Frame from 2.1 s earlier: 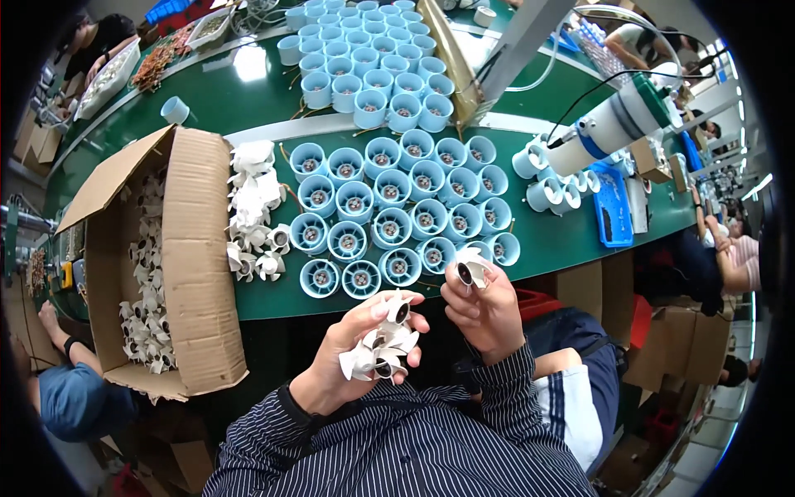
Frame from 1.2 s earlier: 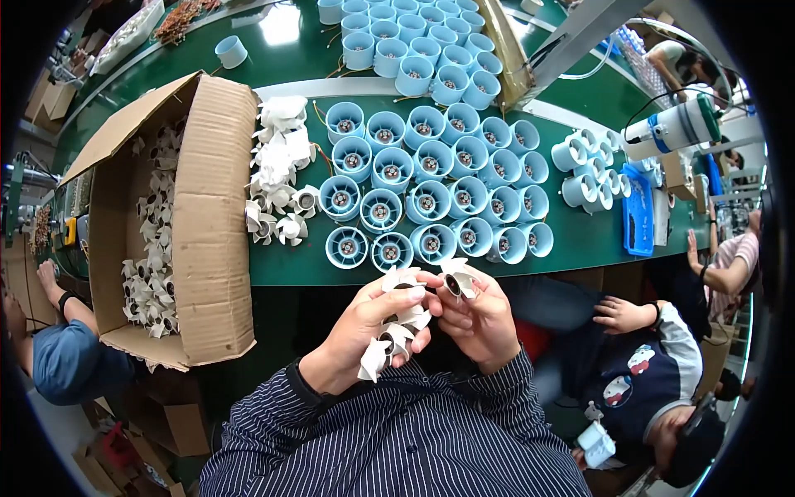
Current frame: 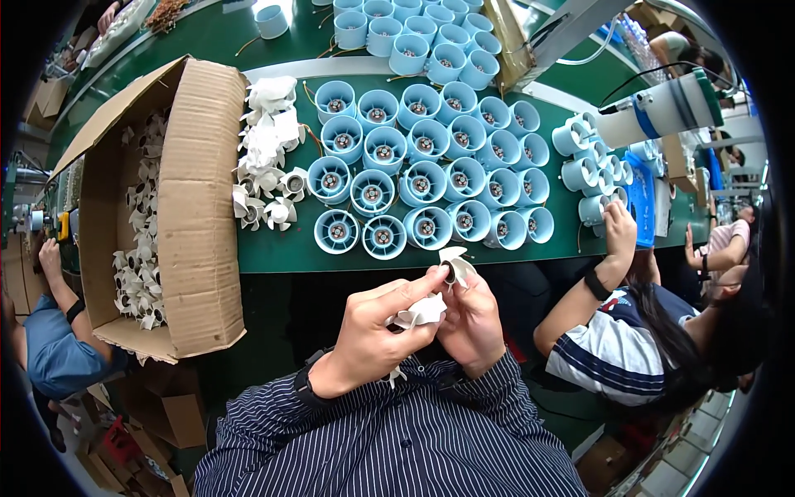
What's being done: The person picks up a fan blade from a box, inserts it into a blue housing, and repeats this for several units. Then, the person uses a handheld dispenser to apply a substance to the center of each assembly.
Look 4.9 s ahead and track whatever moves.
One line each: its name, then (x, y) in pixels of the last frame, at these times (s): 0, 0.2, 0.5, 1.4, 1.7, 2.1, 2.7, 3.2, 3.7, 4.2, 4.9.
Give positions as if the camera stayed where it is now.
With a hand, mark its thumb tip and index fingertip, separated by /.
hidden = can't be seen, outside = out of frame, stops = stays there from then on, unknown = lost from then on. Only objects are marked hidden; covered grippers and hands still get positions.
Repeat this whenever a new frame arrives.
bunch of white fan blades: (414, 321) (422, 319) (432, 325) (400, 333) (404, 330) (421, 321) (406, 339) (402, 333) (409, 332) (417, 325) (408, 326)
white fan blade: (455, 266) (458, 266) (471, 272) (537, 225) (534, 222) (537, 225) stops
white fan blade: hidden hidden hidden hidden hidden (441, 292) (444, 310) (523, 229) (504, 231) stops
left hand: (430, 320)/(444, 267) (434, 319)/(448, 269) (445, 327)/(460, 272) (429, 318)/(438, 309) (434, 315)/(444, 312) (449, 305)/(459, 308) (449, 324)/(461, 338) (442, 300)/(450, 312) (446, 297)/(454, 307) (444, 280)/(464, 291) (425, 260)/(449, 286)
right hand: (454, 272)/(439, 267) (449, 267)/(444, 259) (463, 276)/(456, 268) (554, 227)/(552, 234) (545, 224)/(550, 225) (544, 225)/(548, 224) (468, 312)/(466, 303) (538, 234)/(543, 230) (522, 227)/(527, 227) (513, 233)/(517, 229) (447, 321)/(455, 303)

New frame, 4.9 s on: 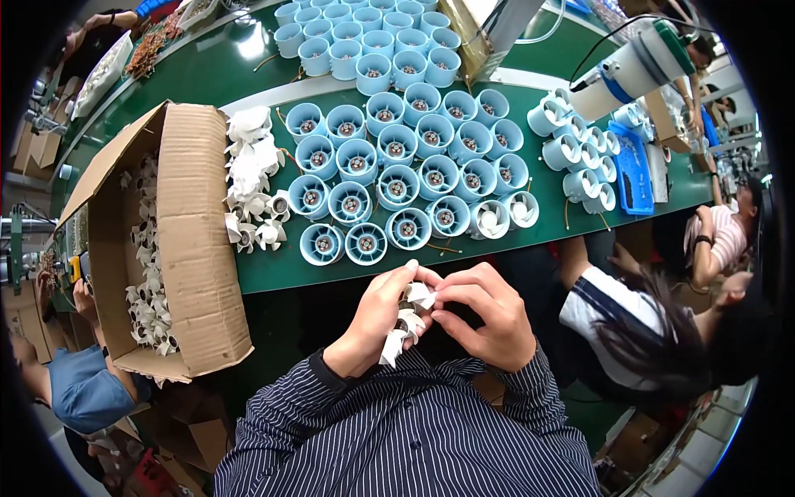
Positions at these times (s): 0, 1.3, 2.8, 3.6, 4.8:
bunch of white fan blades: (405, 326) (405, 331) (420, 324) (427, 300) (414, 310)
white fan blade: (420, 296) (516, 171) stops
white fan blade: hidden hidden (443, 259) (482, 181) (481, 180)
white fan blade: hidden hidden hidden (438, 300) (480, 142)
left hand: (413, 260)/(441, 283) (415, 291)/(439, 307) (422, 261)/(456, 281) (444, 317)/(452, 273) (428, 315)/(443, 273)
right hand: (440, 317)/(443, 298) (526, 171)/(531, 171) (462, 258)/(465, 246) (493, 179)/(496, 166) (495, 138)/(499, 136)

